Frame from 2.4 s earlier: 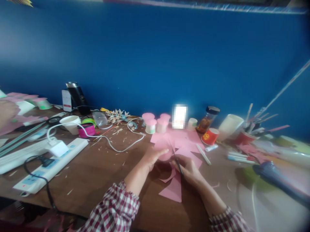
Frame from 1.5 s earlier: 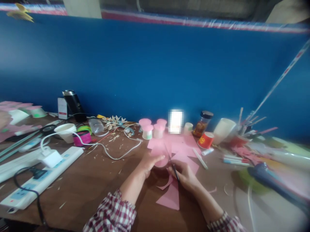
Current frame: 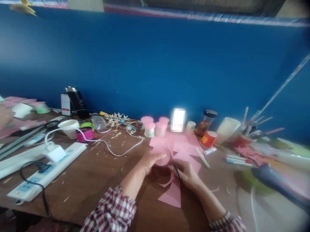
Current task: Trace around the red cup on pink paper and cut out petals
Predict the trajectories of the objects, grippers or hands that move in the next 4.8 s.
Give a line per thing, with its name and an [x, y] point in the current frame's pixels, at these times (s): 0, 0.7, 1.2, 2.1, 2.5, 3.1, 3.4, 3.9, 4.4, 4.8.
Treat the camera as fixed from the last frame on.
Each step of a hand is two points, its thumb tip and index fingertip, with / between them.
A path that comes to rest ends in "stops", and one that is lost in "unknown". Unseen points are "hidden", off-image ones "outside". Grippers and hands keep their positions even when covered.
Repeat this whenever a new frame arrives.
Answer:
black-handled scissors: [173, 162] [174, 162] [174, 162] [173, 162] [174, 163] [173, 162] [173, 162] [179, 158] stops
pink paper circle: [161, 155] [162, 156] [162, 156] [161, 155] [162, 156] [161, 156] [161, 156] [168, 147] stops
left hand: [167, 155]/[166, 149] [167, 156]/[166, 151] [167, 156]/[165, 151] [166, 156]/[164, 149] [167, 157]/[165, 150] [166, 157]/[165, 149] [166, 157]/[165, 151] [173, 151]/[172, 150] [176, 146]/[174, 149] [173, 148]/[171, 152]
right hand: [170, 167]/[171, 170] [170, 167]/[171, 169] [171, 167]/[171, 170] [170, 168]/[171, 170] [170, 168]/[171, 170] [170, 168]/[170, 170] [170, 168]/[169, 169] [174, 158]/[171, 156] stops

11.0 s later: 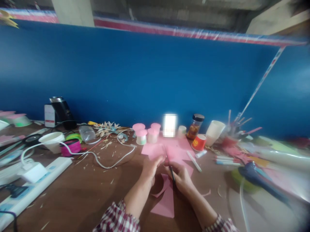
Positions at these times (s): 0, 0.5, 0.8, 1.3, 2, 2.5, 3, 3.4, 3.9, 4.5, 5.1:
black-handled scissors: [170, 164] [169, 164] [170, 164] [170, 164] [175, 161] [176, 160] [178, 161] [177, 161] [176, 161] [175, 159] [173, 160]
pink paper circle: [157, 153] [158, 153] [158, 153] [158, 153] [158, 154] [164, 156] [167, 156] [167, 156] [166, 158] [163, 156] [160, 155]
left hand: [164, 155]/[161, 156] [164, 155]/[162, 157] [164, 155]/[162, 157] [163, 155]/[162, 157] [165, 155]/[161, 153] [168, 159]/[167, 159] [172, 160]/[171, 161] [173, 160]/[172, 162] [170, 161]/[170, 161] [168, 159]/[167, 157] [164, 156]/[163, 157]
right hand: [165, 170]/[163, 165] [165, 170]/[164, 165] [165, 169]/[163, 166] [165, 169]/[163, 165] [169, 162]/[169, 161] [169, 163]/[171, 157] [171, 161]/[173, 157] [171, 162]/[173, 156] [169, 164]/[171, 156] [167, 165]/[171, 156] [169, 162]/[168, 159]

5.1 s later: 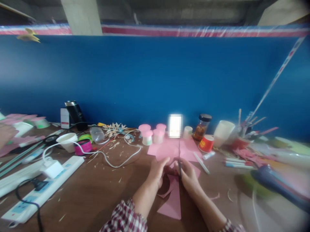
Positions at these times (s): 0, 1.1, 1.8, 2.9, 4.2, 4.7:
right hand: [174, 163]/[174, 159] [170, 168]/[166, 166] stops

